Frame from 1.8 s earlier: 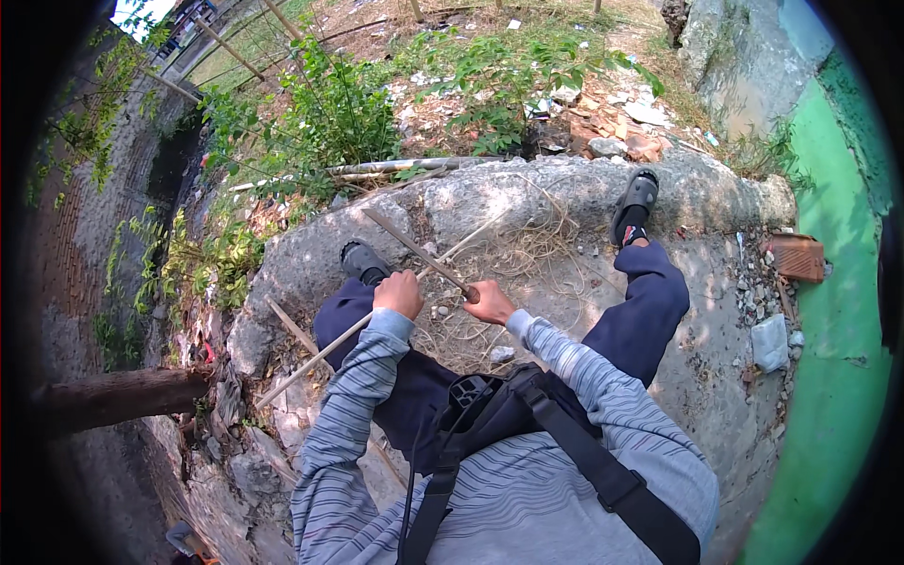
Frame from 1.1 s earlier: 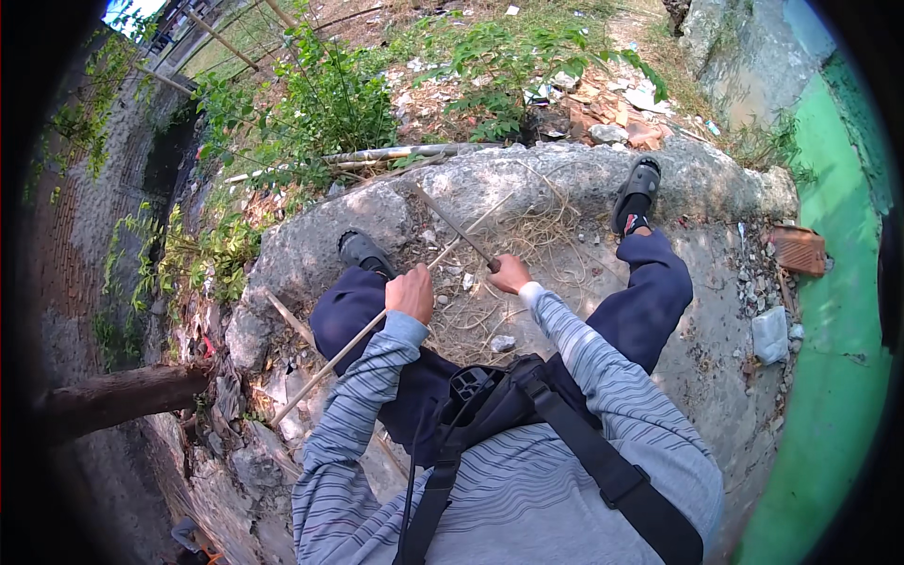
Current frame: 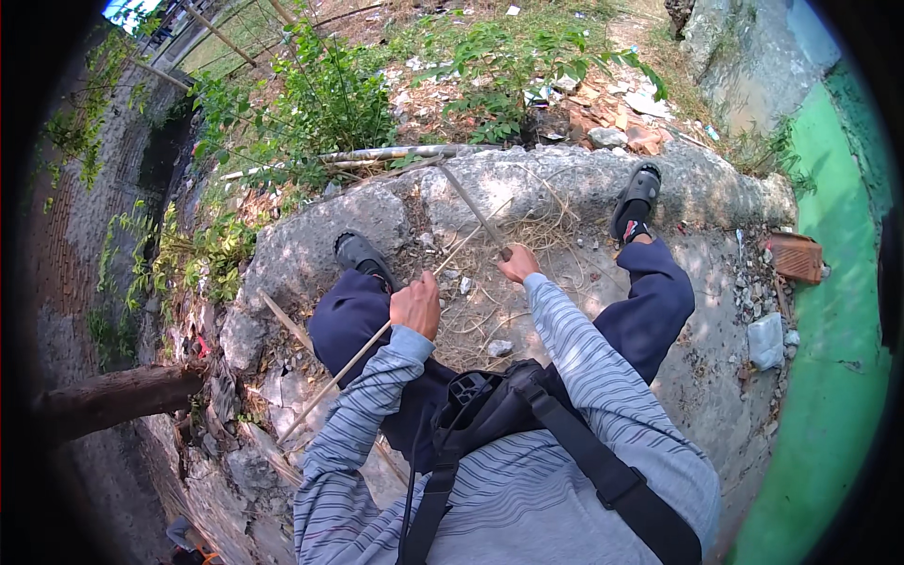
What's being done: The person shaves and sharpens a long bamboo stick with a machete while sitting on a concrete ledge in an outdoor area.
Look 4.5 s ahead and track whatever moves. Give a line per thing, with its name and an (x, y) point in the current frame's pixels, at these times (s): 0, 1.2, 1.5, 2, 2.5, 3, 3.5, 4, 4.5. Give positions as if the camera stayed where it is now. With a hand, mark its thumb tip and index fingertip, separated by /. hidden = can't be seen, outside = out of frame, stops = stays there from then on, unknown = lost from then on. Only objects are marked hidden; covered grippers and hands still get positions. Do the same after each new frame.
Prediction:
machete with dark handle: (476, 213) (512, 225) (527, 223) (511, 227) (516, 217) (422, 246) (464, 225) (473, 220) (493, 211)
right hand: (499, 262)/(507, 260) (531, 272)/(536, 269) (532, 271)/(538, 269) (535, 273)/(542, 273) (533, 268)/(540, 267) (471, 288)/(477, 285) (504, 267)/(510, 266) (500, 266)/(508, 266) (517, 257)/(523, 257)

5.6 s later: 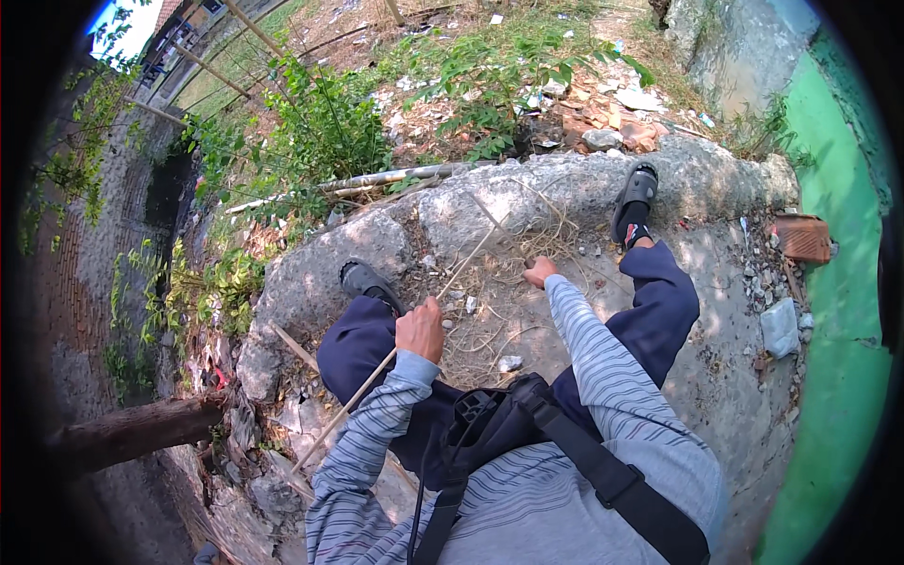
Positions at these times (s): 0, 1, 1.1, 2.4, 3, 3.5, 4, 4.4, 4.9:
machete with dark handle: (501, 229) (497, 240) (461, 262) (507, 233) (458, 251) (451, 256) (500, 225) (494, 232) (514, 224)
long thin bamboo stick: (408, 333) (406, 334) (396, 333) (395, 322) (385, 322) (386, 323) (395, 322) (389, 324) (397, 324)
left hand: (430, 315)/(428, 313) (430, 313)/(424, 317) (421, 313)/(416, 320) (420, 304)/(414, 306) (412, 298)/(406, 302) (410, 304)/(407, 303) (416, 301)/(413, 301) stops
right hand: (524, 273)/(530, 272) (526, 282)/(531, 279) (503, 298)/(508, 295) (531, 277)/(535, 278) (497, 293)/(504, 292) (495, 291)/(504, 289) (515, 278)/(522, 277) (522, 278)/(528, 276) (530, 269)/(535, 267)

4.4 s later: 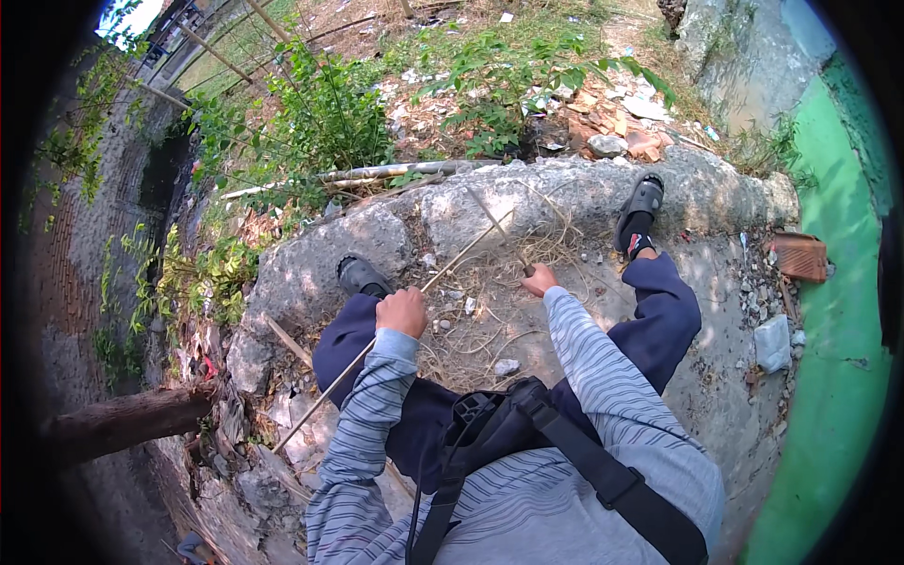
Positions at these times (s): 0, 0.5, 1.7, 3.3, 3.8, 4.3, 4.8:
machete with dark handle: (501, 232) (522, 225) (488, 233) (511, 216) (502, 227) (528, 220) (515, 230)

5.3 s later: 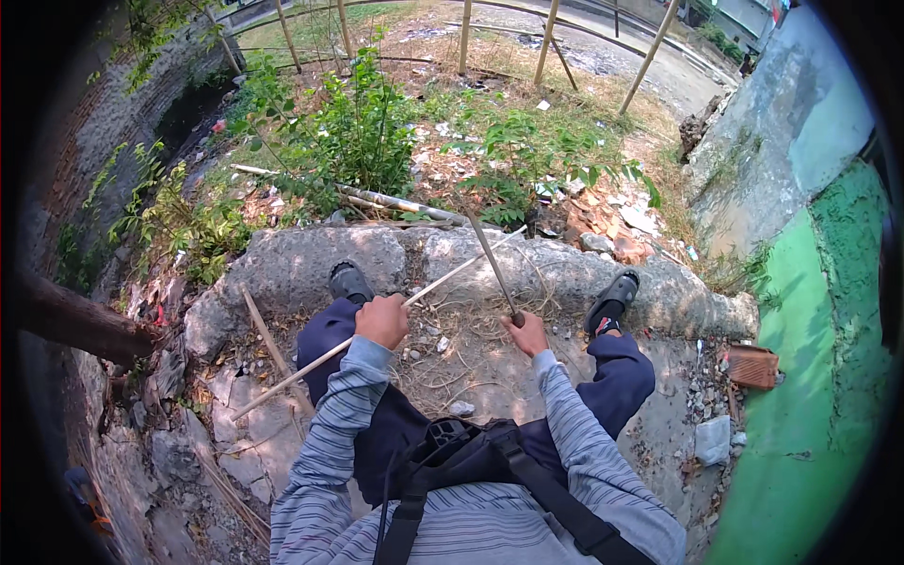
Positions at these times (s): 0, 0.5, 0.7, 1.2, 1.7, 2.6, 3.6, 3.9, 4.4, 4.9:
machete with dark handle: (496, 268) (528, 214) (540, 226) (563, 255) (554, 259) (473, 274) (475, 286) (472, 287) (502, 262) (533, 260)
long thin bamboo stick: (384, 316) (408, 362) (419, 384) (439, 396) (469, 361) (456, 345) (459, 352) (466, 355) (466, 358) (465, 369)
left hand: (409, 309)/(401, 309) (414, 368)/(408, 367) (422, 391)/(417, 388) (438, 422)/(432, 403) (501, 345)/(490, 332) (474, 319)/(472, 337) (475, 332)/(466, 336) (481, 340)/(470, 339) (487, 343)/(481, 333) (482, 360)/(471, 350)
right hand: (506, 318)/(515, 323) (532, 278)/(531, 274) (530, 279)/(526, 276) (533, 291)/(532, 290) (524, 297)/(525, 297) (504, 324)/(513, 316) (508, 331)/(515, 324) (505, 330)/(511, 325) (504, 316)/(508, 316) (509, 303)/(516, 308)

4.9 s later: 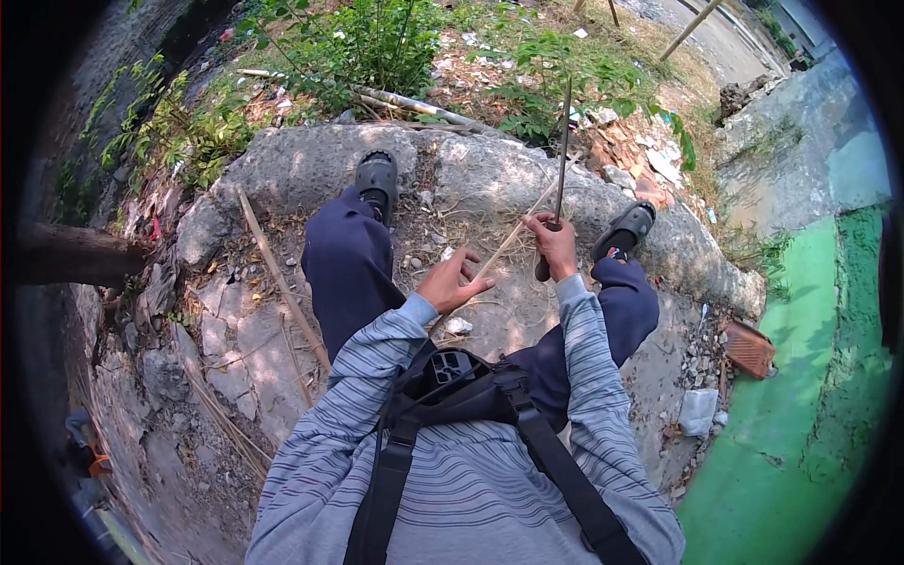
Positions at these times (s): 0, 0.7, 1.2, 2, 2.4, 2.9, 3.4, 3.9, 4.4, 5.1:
machete with dark handle: (561, 177) (466, 217) (456, 228) (523, 204) (542, 205) (487, 215) (445, 256) (453, 250) (459, 247) (448, 259)
long thin bamboo stick: (470, 285) (468, 282) (467, 289) (468, 288) (467, 306) (459, 306) stops
left hand: (491, 277)/(479, 265) (478, 266)/(486, 277) (477, 273)/(479, 286) (481, 273)/(488, 287) (468, 304)/(464, 320) (466, 291)/(466, 313) (470, 308)/(469, 311) stops
right hand: (528, 219)/(534, 226) (497, 271)/(503, 267) (493, 279)/(497, 270) (501, 252)/(503, 256) (518, 242)/(519, 248) (507, 279)/(505, 278) (482, 310)/(487, 307) (487, 307)/(488, 305) (488, 303)/(489, 304) (487, 310)/(497, 307)

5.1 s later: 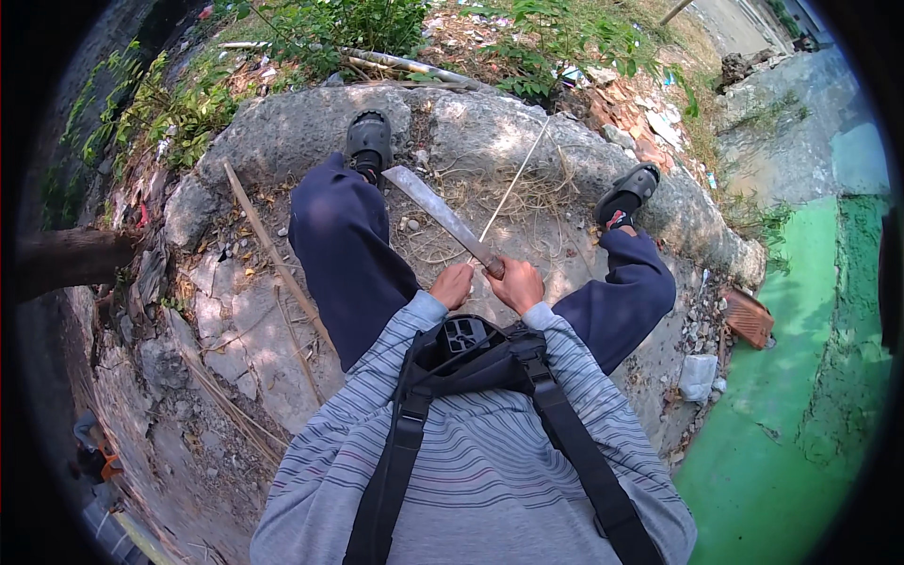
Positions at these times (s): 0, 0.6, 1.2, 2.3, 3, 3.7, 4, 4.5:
machete with dark handle: (446, 220) (461, 204) (460, 205) (440, 227) (427, 231) (433, 233) (465, 217) (417, 250)
long thin bamboo stick: (458, 275) (461, 284) (461, 286) (458, 287) (451, 285) (454, 287) (450, 297) (448, 300)
left hand: (470, 270)/(467, 282) (471, 286)/(468, 286) (472, 281)/(464, 289) (470, 275)/(468, 285) (465, 275)/(462, 284) (468, 280)/(460, 290) (455, 307)/(441, 302) (456, 293)/(456, 312)
right hand: (489, 273)/(500, 270) (487, 270)/(498, 273) (487, 272)/(496, 273) (479, 286)/(483, 283) (475, 289)/(479, 285) (478, 286)/(483, 283) (490, 277)/(496, 276) (472, 296)/(476, 293)

